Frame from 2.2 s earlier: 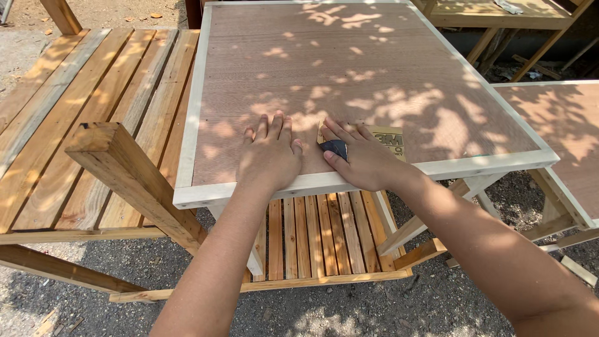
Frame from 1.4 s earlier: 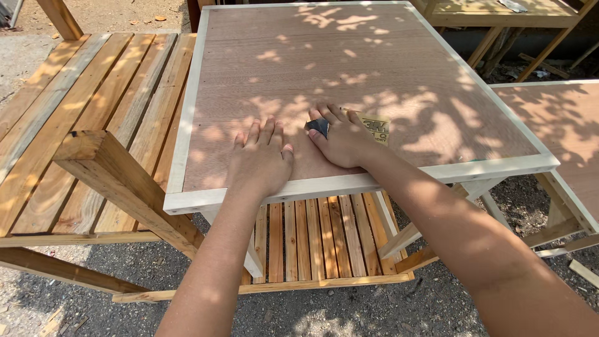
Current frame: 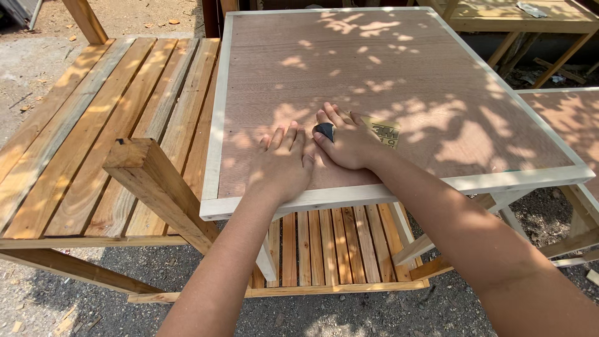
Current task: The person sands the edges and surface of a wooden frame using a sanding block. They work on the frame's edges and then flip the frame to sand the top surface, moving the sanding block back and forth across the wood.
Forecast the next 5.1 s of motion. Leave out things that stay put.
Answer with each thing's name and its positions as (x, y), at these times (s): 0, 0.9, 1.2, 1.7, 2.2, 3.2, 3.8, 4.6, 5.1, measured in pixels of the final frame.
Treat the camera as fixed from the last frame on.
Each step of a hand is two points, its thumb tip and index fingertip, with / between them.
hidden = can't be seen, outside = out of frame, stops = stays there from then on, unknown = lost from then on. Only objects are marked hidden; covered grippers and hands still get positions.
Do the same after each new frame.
yellow and black sandpaper sheet: (359, 132) (347, 102) (363, 171) (347, 113) (339, 120) (321, 130) (305, 111) (293, 126) (281, 115)
left hand: (310, 153)/(301, 129) (308, 152)/(302, 130) (308, 152)/(301, 128) (306, 152)/(298, 130) (301, 149)/(294, 128) (257, 154)/(249, 131) (251, 149)/(236, 128) (241, 149)/(231, 130) (238, 135)/(230, 123)
right hand: (316, 135)/(319, 115) (308, 103)/(315, 93) (327, 187)/(324, 158) (304, 116)/(309, 98) (299, 122)/(301, 103) (276, 138)/(284, 112) (259, 114)/(271, 99) (248, 138)/(256, 115) (231, 116)/(240, 93)

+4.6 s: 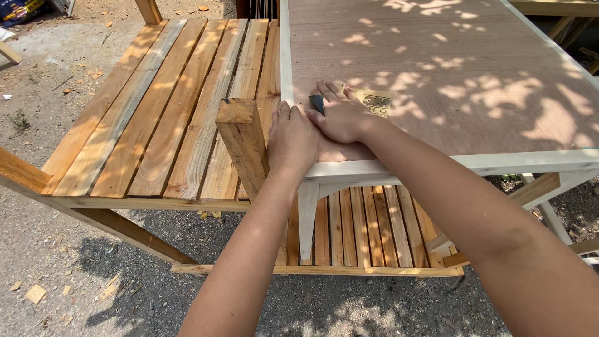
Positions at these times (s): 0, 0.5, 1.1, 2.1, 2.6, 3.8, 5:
yellow and black sandpaper sheet: (353, 102) (340, 91) (338, 99) (348, 140) (339, 136) (335, 106) (403, 87)
left hand: (305, 122)/(293, 104) (304, 107)/(292, 98) (309, 102)/(289, 86) (298, 93)/(280, 73) (300, 98)/(280, 66) (304, 103)/(282, 84) (325, 120)/(304, 98)
right hand: (309, 112)/(314, 91) (292, 91)/(299, 69) (283, 120)/(286, 84) (304, 168)/(298, 150) (295, 169)/(283, 143) (297, 136)/(289, 110) (373, 90)/(370, 79)

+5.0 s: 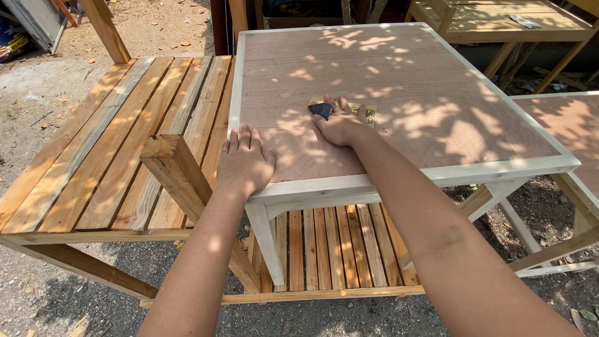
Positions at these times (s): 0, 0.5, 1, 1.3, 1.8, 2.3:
yellow and black sandpaper sheet: (343, 113) (384, 124) (387, 108) stops
left hand: (270, 146)/(253, 127) (308, 142)/(289, 122) (349, 135)/(334, 115) (354, 116)/(337, 86) (331, 125)/(314, 88) (318, 134)/(300, 96)
right hand: (317, 117)/(317, 107) (373, 135)/(371, 119) (383, 145)/(374, 124) (409, 120)/(417, 85) (433, 115)/(451, 76) (429, 128)/(453, 85)

